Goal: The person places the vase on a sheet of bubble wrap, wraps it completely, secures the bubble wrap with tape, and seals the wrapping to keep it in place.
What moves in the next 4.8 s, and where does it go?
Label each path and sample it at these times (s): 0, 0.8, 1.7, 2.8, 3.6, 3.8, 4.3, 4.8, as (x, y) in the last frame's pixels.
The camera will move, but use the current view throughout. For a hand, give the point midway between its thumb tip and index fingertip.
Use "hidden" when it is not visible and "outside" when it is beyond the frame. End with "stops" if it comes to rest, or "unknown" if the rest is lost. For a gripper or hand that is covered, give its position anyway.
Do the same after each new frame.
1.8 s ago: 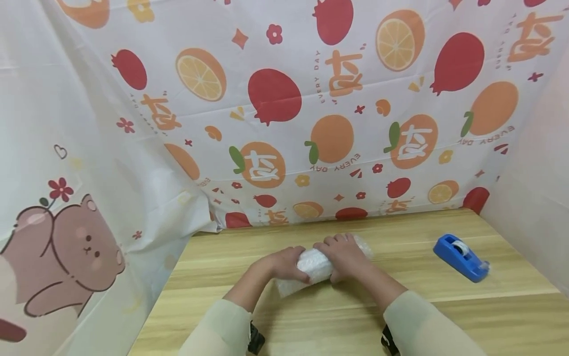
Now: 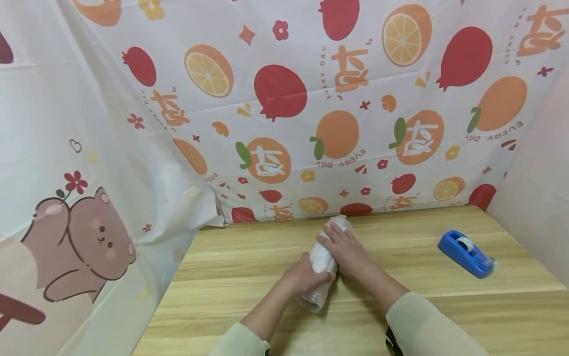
bubble-wrapped vase: (325, 261) (325, 257) (324, 259) (334, 264) (334, 265) stops
left hand: (306, 267) (320, 283) (319, 279) (337, 286) (345, 294) (331, 265) (329, 256) (322, 251)
right hand: (311, 250) (311, 246) (312, 233) (321, 236) (327, 241) stops

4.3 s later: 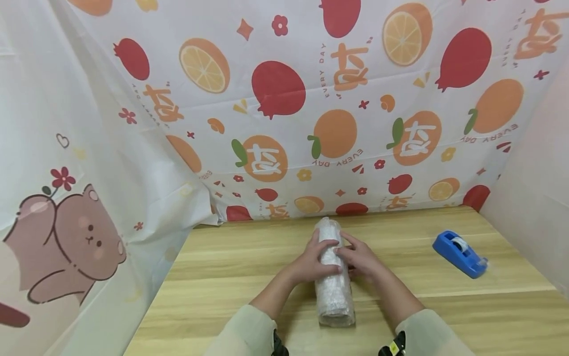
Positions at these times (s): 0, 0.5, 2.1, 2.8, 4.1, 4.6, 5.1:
blue tape dispenser: (460, 254) (460, 254) (460, 254) (449, 251) (383, 241) stops
right hand: (323, 241) (322, 241) (482, 256) (448, 258) (386, 253) stops

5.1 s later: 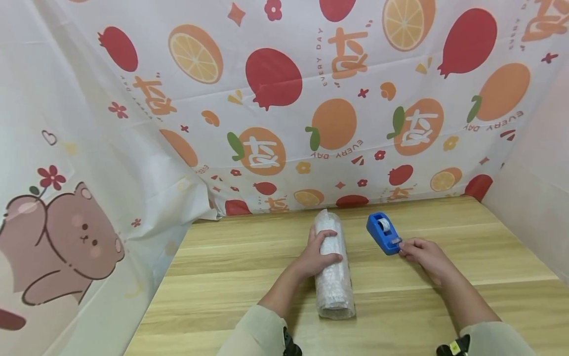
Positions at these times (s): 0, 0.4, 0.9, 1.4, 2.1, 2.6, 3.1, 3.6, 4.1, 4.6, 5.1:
bubble-wrapped vase: (332, 262) (332, 262) (332, 262) (331, 261) (332, 262) (332, 262) (332, 262) (332, 261) (337, 262) (348, 262) (355, 263)

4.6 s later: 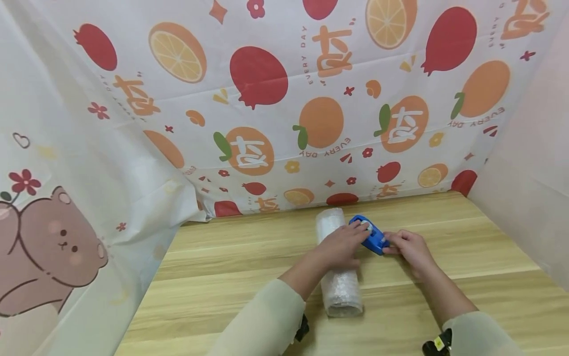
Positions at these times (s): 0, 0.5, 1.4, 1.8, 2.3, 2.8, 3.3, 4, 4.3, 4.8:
bubble-wrapped vase: (338, 260) (345, 261) (344, 263) (338, 264) (329, 263) (331, 264) (329, 264) (322, 265) stops
strip of clear tape: hidden (384, 235) (389, 236) (390, 236) (356, 243) (351, 250) (346, 252) (335, 246) (330, 241) (330, 245)
left hand: (351, 247) (367, 254) (367, 256) (355, 248) (339, 242) (336, 241) (319, 242) (314, 248) (316, 253) (315, 260)
right hand: (375, 241) (374, 243) (379, 243) (379, 242) (343, 245) (338, 252) (330, 250) (324, 247) (320, 247) (319, 249)

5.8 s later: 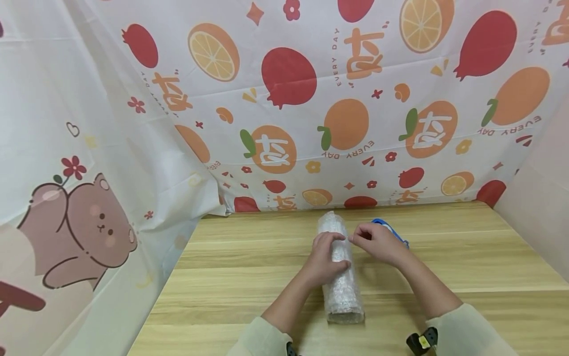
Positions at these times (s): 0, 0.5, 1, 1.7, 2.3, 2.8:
right hand: (339, 243) (329, 248) stops

